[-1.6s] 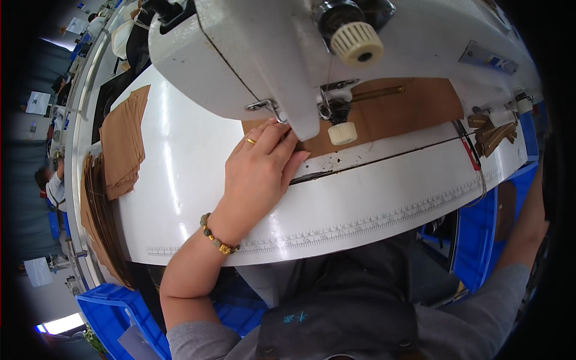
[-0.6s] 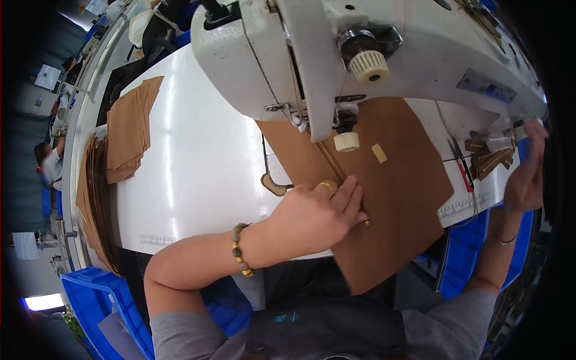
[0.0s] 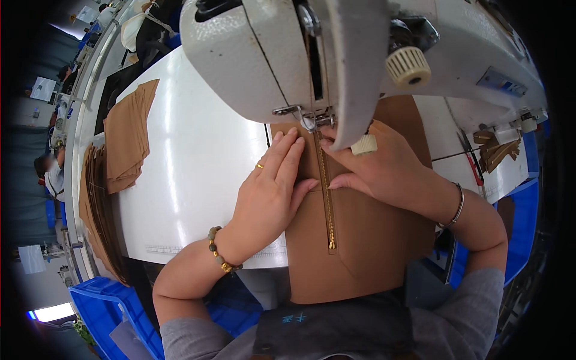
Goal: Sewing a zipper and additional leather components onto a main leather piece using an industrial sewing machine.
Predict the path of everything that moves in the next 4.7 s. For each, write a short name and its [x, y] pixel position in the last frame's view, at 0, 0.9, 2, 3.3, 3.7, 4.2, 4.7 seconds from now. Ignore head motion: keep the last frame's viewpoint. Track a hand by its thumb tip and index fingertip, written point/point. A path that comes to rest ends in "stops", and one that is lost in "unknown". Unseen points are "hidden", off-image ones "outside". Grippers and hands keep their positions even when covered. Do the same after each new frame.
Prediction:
brown leather panel with gold zipper: [356, 184] [357, 184] [354, 185] [359, 180] [357, 181] [359, 178] [368, 172]
left hand: [309, 181]/[301, 137] [319, 188]/[313, 146] [319, 187]/[314, 144] [295, 176]/[299, 143] [310, 247]/[314, 239] [314, 260]/[326, 244] [325, 257]/[331, 238]
right hand: [336, 188]/[339, 154] [336, 183]/[334, 149] [341, 184]/[332, 145] [344, 265]/[326, 246] [380, 265]/[351, 240] [439, 206]/[421, 175] [408, 228]/[402, 204]

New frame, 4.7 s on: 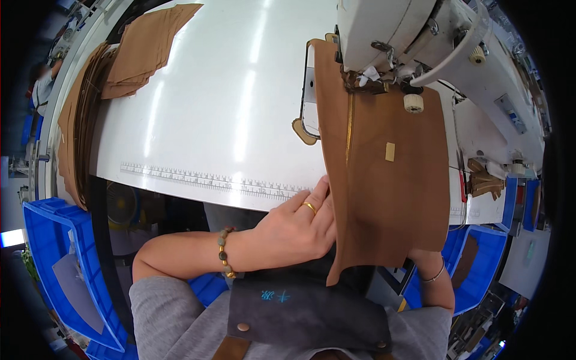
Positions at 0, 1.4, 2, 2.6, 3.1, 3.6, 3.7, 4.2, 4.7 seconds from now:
brown leather panel with gold zipper: [376, 153] [368, 154] [368, 152] [370, 153] [371, 142] [370, 121] [370, 120] [369, 122] [370, 115]
left hand: [321, 218]/[333, 199] [305, 240]/[322, 219] [317, 194]/[329, 146] [321, 211]/[338, 150] [326, 194]/[341, 134] [331, 156]/[343, 98] [332, 154]/[342, 96] [327, 180]/[337, 136] [327, 168]/[339, 125]
right hand: [393, 220]/[392, 196] [338, 227]/[338, 195] [335, 234]/[337, 200] [341, 217]/[352, 159] [345, 203]/[354, 147] [344, 166]/[351, 117] [344, 162]/[351, 116] [351, 169]/[354, 140] [349, 163]/[353, 129]

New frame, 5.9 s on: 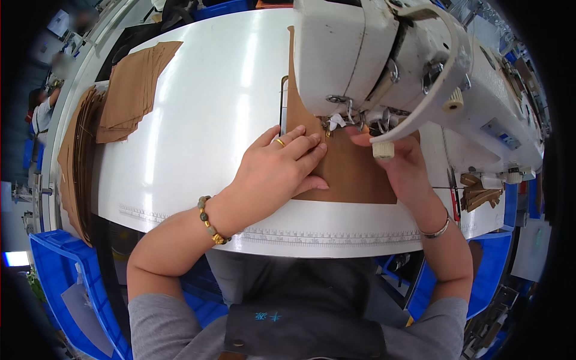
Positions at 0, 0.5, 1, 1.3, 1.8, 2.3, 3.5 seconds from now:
brown leather panel with gold zipper: [349, 126] [349, 130] [347, 137] [347, 137] [349, 136] [368, 135] [368, 166]
left hand: [320, 185]/[322, 146] [320, 179]/[323, 139] [321, 175]/[319, 136] [319, 172]/[316, 133] [321, 173]/[319, 132] [315, 163]/[320, 136] [314, 186]/[313, 144]
right hand: [367, 156]/[351, 138] [334, 180]/[335, 142] [332, 172]/[337, 146] [331, 170]/[337, 144] [332, 171]/[337, 142] [343, 191]/[350, 163] [393, 174]/[400, 136]

